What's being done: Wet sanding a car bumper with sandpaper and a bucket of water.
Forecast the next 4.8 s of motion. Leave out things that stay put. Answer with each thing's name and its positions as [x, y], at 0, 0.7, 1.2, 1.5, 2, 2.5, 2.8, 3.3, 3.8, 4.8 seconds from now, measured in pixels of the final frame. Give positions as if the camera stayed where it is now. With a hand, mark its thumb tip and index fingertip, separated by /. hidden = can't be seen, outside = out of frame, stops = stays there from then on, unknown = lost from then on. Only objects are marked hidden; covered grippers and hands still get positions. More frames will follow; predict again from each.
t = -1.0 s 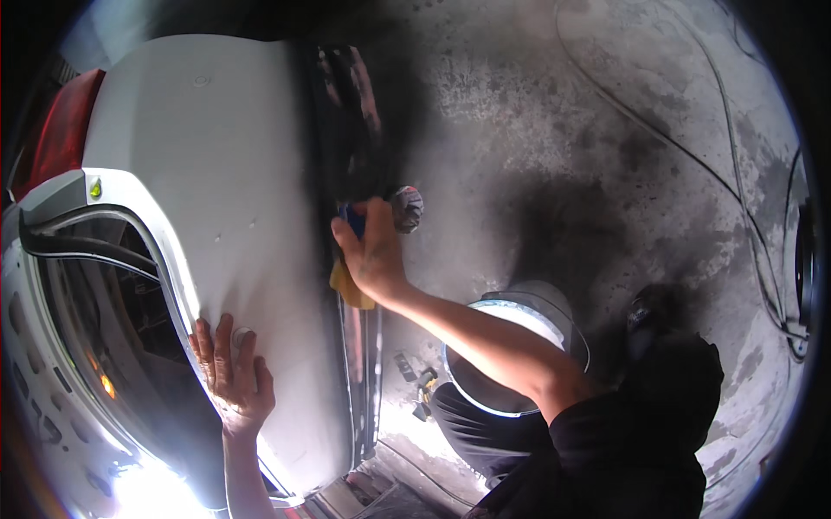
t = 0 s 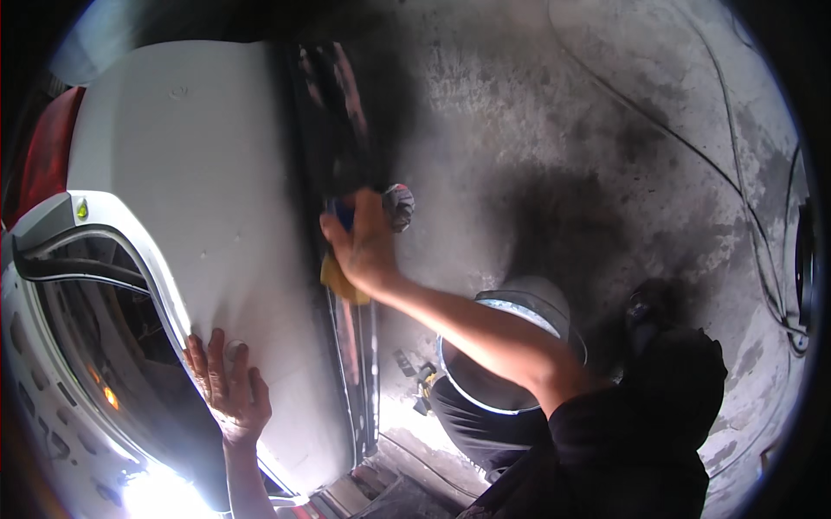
blue sanding block with yellow sandpaper: [341, 234] [388, 190] [364, 268] [362, 276] [352, 223] [351, 245] [381, 160] [336, 226] [343, 166] [318, 93]
right hand: [332, 202]/[356, 188] [373, 206]/[377, 194] [360, 269]/[359, 256] [361, 280]/[348, 266] [341, 259]/[345, 238] [349, 251]/[342, 233] [354, 153]/[363, 142] [324, 204]/[342, 187] [330, 170]/[348, 157] [314, 116]/[313, 101]

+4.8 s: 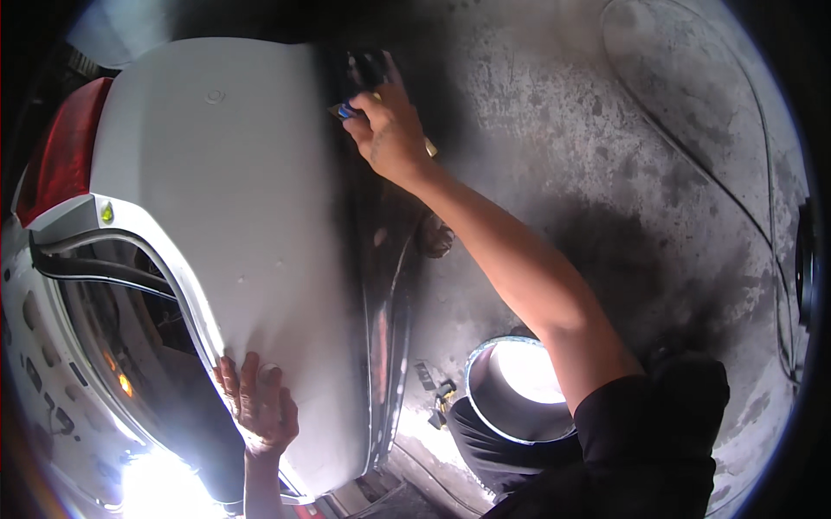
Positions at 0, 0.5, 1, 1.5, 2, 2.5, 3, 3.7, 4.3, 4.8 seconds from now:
blue sanding block with yellow sandpaper: [361, 117] [358, 205] [365, 189] [374, 200] [378, 205] [397, 195] [369, 281] [463, 252] [460, 292] hidden
left hand: [274, 389]/[274, 367] [274, 392]/[274, 371] [274, 387]/[274, 366] [272, 388]/[271, 367] [272, 385]/[271, 363] [273, 382]/[273, 361] [272, 383]/[272, 360] [387, 351]/[364, 304] [449, 310]/[432, 275] [508, 397]/[501, 383]
right hand: [356, 140]/[356, 125] [355, 203]/[358, 183] [363, 182]/[372, 172] [366, 193]/[387, 176] [369, 192]/[390, 178] [380, 182]/[402, 169] [362, 246]/[385, 233] [447, 203]/[454, 201] [454, 304]/[454, 283] [547, 343]/[546, 333]

